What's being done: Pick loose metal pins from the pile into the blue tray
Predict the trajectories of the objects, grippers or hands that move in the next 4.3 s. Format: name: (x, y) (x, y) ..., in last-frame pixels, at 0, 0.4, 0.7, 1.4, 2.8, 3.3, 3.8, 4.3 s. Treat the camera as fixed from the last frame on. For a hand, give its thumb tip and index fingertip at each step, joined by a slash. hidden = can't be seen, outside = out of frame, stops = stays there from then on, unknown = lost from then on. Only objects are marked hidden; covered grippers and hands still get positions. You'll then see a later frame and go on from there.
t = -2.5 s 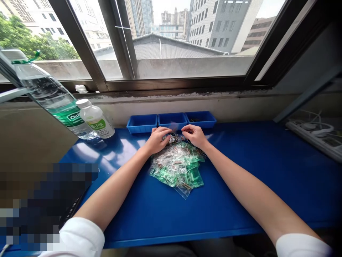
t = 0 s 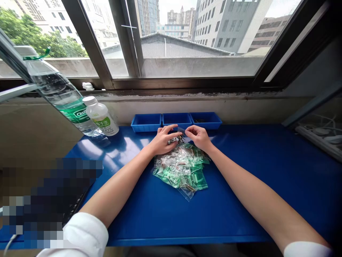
small clear plastic bag: (182, 133) (179, 126) (166, 113) hidden hidden hidden hidden hidden
left hand: (176, 142)/(182, 135) (171, 133)/(175, 127) (167, 129)/(166, 116) (164, 138)/(169, 136) (169, 141)/(173, 139) stops
right hand: (185, 131)/(187, 133) (187, 130)/(186, 130) (187, 129)/(187, 130) (188, 136)/(187, 136) (206, 120)/(205, 122) (199, 126)/(197, 121) (196, 131)/(194, 130) (191, 134)/(191, 134)

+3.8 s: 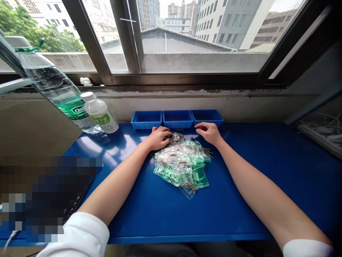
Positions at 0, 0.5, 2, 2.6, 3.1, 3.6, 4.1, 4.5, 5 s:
right hand: (198, 129)/(195, 127) (193, 131)/(192, 132) (192, 128)/(188, 126) (184, 131)/(183, 132) (205, 117)/(204, 118) (188, 130)/(185, 127) (182, 132)/(179, 128) (188, 132)/(186, 132) (201, 118)/(199, 118)

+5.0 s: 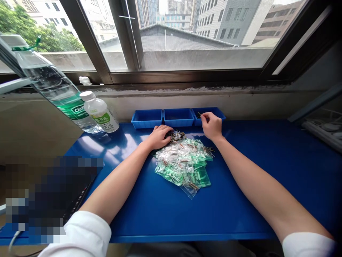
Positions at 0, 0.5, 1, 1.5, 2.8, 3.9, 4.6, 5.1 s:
thin metal pin: hidden hidden (184, 135) (204, 114) hidden hidden hidden hidden
thin metal pin: hidden hidden hidden hidden hidden hidden (196, 117) (203, 116)
right hand: (202, 116)/(200, 117) (190, 127)/(187, 124) (186, 135)/(184, 135) (208, 116)/(207, 115) (191, 123)/(192, 128) (186, 135)/(182, 134) (197, 120)/(196, 120) (204, 117)/(204, 116)

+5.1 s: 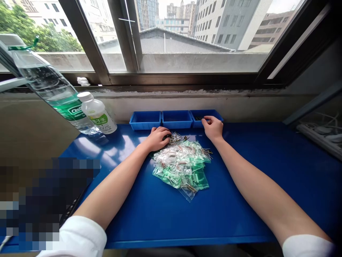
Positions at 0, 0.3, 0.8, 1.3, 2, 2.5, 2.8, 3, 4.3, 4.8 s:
thin metal pin: hidden hidden hidden hidden hidden hidden (186, 136) (194, 123) hidden hidden
thin metal pin: hidden hidden hidden hidden hidden hidden hidden hidden (186, 134) (203, 114)
right hand: (202, 119)/(202, 118) (182, 135)/(181, 135) (180, 136)/(181, 138) (205, 115)/(204, 115) (187, 136)/(183, 136) (187, 137)/(187, 139) (189, 133)/(188, 135) (196, 123)/(196, 124) (189, 130)/(190, 136) (205, 115)/(204, 119)

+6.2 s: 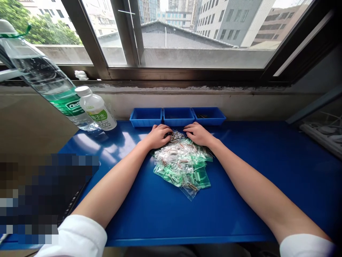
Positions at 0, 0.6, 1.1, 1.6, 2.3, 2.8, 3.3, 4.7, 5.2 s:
thin metal pin: hidden hidden hidden (188, 133) (210, 109) hidden hidden hidden hidden
right hand: (187, 131)/(182, 132) (203, 117)/(201, 111) (193, 128)/(189, 128) (190, 130)/(189, 132) (211, 112)/(210, 109) (201, 118)/(198, 114) (186, 134)/(184, 136) (184, 133)/(175, 131) (184, 135)/(179, 135)

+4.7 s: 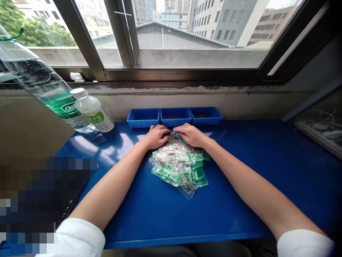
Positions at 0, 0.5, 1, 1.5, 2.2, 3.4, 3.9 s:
right hand: (181, 133)/(173, 131) (181, 135)/(177, 135) (185, 129)/(180, 130) (202, 116)/(201, 114) (183, 134)/(180, 133) (205, 115)/(204, 115) (191, 126)/(188, 126)

